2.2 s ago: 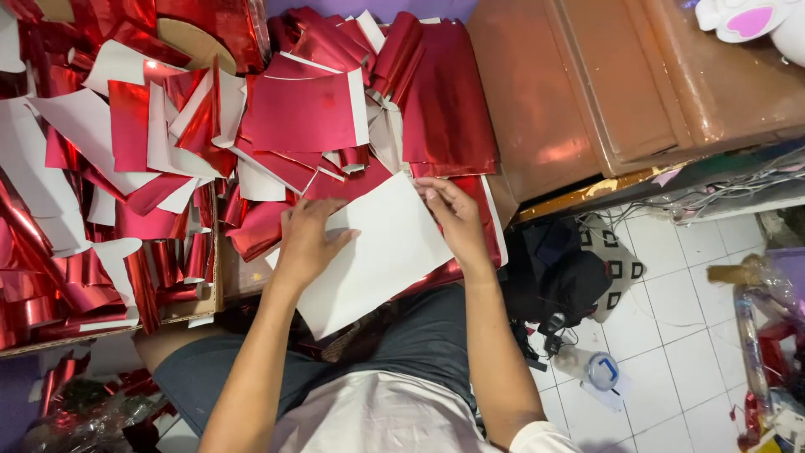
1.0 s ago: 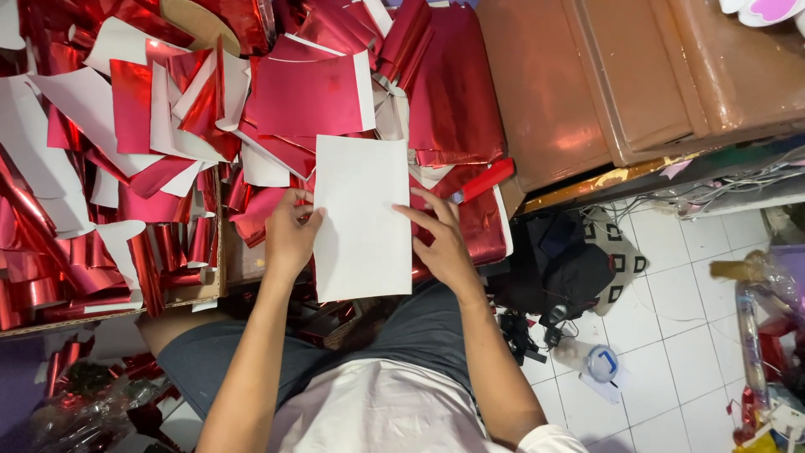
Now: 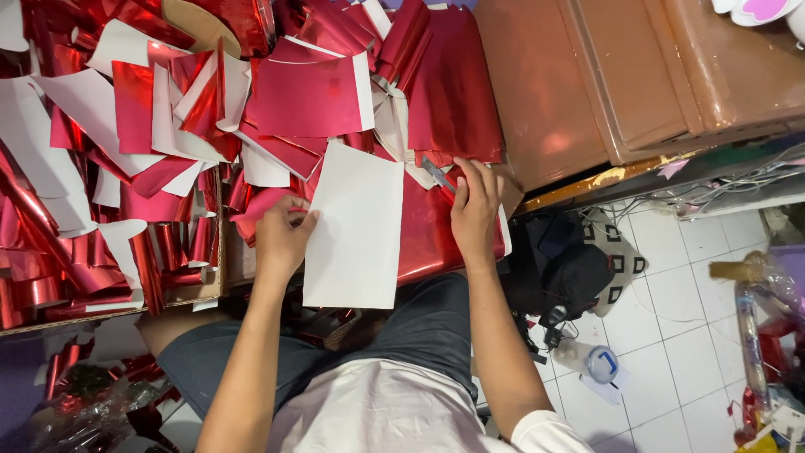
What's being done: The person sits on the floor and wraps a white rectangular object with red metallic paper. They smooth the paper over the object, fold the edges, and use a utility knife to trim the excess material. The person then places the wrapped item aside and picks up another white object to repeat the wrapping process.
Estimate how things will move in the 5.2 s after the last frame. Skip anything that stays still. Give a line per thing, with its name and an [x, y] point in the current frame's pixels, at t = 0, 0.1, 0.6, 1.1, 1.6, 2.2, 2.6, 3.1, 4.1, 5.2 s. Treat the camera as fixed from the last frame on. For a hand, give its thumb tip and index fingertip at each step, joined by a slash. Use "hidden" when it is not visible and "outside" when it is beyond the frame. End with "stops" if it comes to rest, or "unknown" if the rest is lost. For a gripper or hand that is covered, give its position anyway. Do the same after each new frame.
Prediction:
red foil sheet with white backing: [355, 228] [358, 227] [359, 225] [371, 206] [371, 217] [375, 232] [379, 219] [376, 224] stops
left hand: [315, 217]/[313, 212] [318, 217]/[314, 211] [318, 212]/[315, 207] [340, 241]/[336, 211] [345, 212]/[338, 196] [347, 227]/[348, 223] [351, 225]/[344, 237] [338, 219]/[339, 192] [353, 215]/[352, 186] [338, 230]/[338, 195]
right hand: [458, 179]/[451, 158] [435, 197]/[427, 177] [400, 249]/[388, 241] [419, 206]/[424, 211] [407, 219]/[418, 203] [405, 207]/[410, 183] [391, 219]/[392, 188] [390, 222]/[387, 192] [385, 224]/[380, 198] [386, 225]/[378, 197]

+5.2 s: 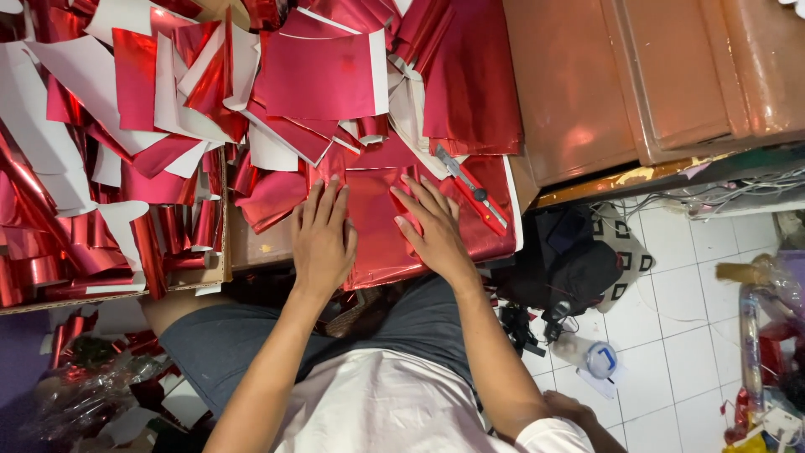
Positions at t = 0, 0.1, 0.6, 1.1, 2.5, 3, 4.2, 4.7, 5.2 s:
left hand: [346, 223]/[348, 187] [347, 222]/[348, 186] [347, 219]/[350, 186] [349, 221]/[350, 183] [397, 213]/[389, 178] [395, 215]/[390, 177] [393, 207]/[382, 170] stops
right hand: [397, 220]/[389, 190] [397, 219]/[389, 190] [397, 217]/[392, 188] [396, 218]/[389, 189] [401, 204]/[403, 169] [414, 233]/[412, 199] [408, 196]/[398, 162] [427, 242]/[416, 214] [422, 235]/[414, 210]

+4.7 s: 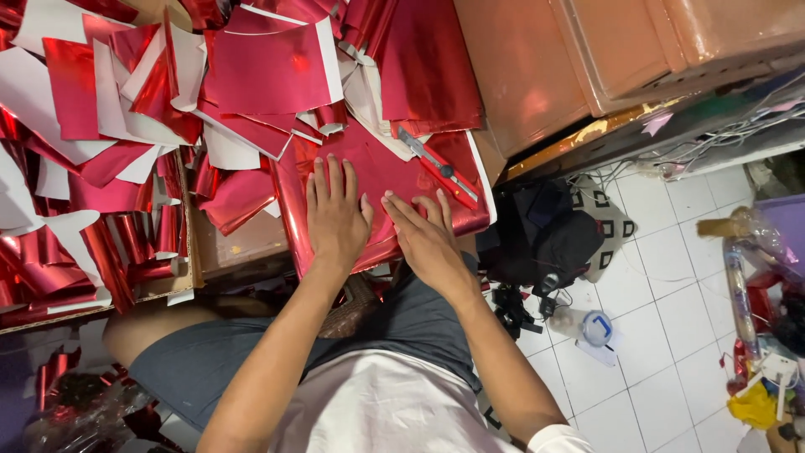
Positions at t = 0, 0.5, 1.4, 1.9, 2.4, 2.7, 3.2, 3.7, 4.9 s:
left hand: [363, 196]/[346, 162] [358, 195]/[351, 161] [372, 203]/[360, 162] [379, 203]/[361, 164] [378, 203]/[359, 162] [376, 204]/[359, 163] [376, 201]/[357, 162] [375, 201]/[354, 162] [379, 206]/[358, 165]
right hand: [398, 227]/[384, 201] [392, 221]/[381, 197] [399, 218]/[380, 193] [422, 240]/[399, 227] [398, 207]/[372, 163] [383, 201]/[357, 133] [419, 241]/[389, 199] [433, 249]/[404, 219] [389, 208]/[368, 162]

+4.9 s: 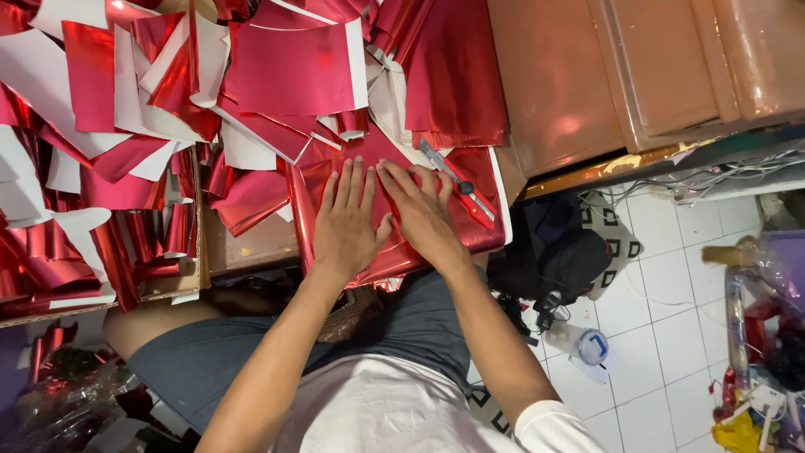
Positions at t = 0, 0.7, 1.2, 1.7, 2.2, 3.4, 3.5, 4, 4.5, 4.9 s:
right hand: [398, 217]/[380, 169] [428, 256]/[403, 225] [396, 193]/[370, 150] [428, 252]/[394, 210] [426, 257]/[399, 221] [430, 260]/[402, 225] [429, 255]/[401, 221] [398, 201]/[370, 150] [434, 261]/[403, 227] [441, 241]/[421, 213]

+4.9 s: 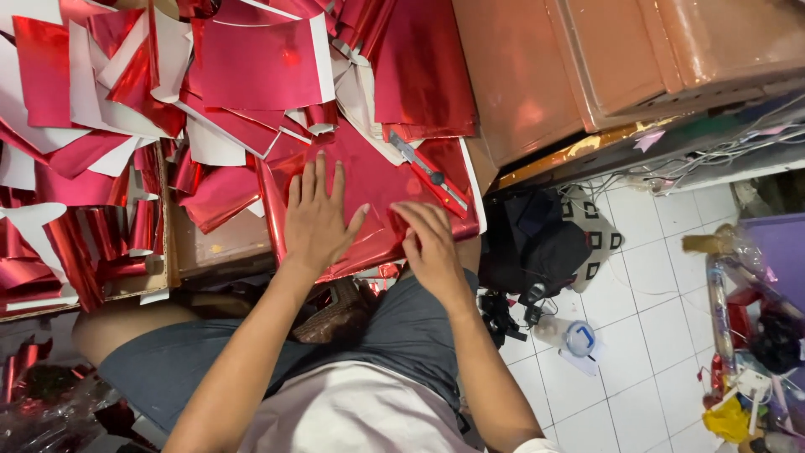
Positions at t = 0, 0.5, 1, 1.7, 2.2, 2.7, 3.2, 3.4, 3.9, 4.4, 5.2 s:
red foil sheet with white backing: [341, 209] [319, 210] [310, 205] [313, 202] [314, 202] [314, 209] stops
red utility knife: [429, 174] [421, 174] [410, 181] [417, 189] [415, 197] [422, 186] [420, 177] stops
left hand: [365, 207]/[336, 166] [360, 212]/[339, 166] [359, 206]/[362, 178] [362, 209]/[360, 179] [362, 210]/[357, 176] [347, 220]/[357, 187] [347, 219]/[364, 186] [348, 221]/[365, 188] [351, 217]/[365, 184] stops
right hand: [412, 232]/[390, 204] [426, 187]/[418, 160] [408, 200]/[414, 170] [422, 204]/[423, 176] [422, 207]/[414, 182] [414, 197]/[409, 175] [407, 184]/[403, 171] stops

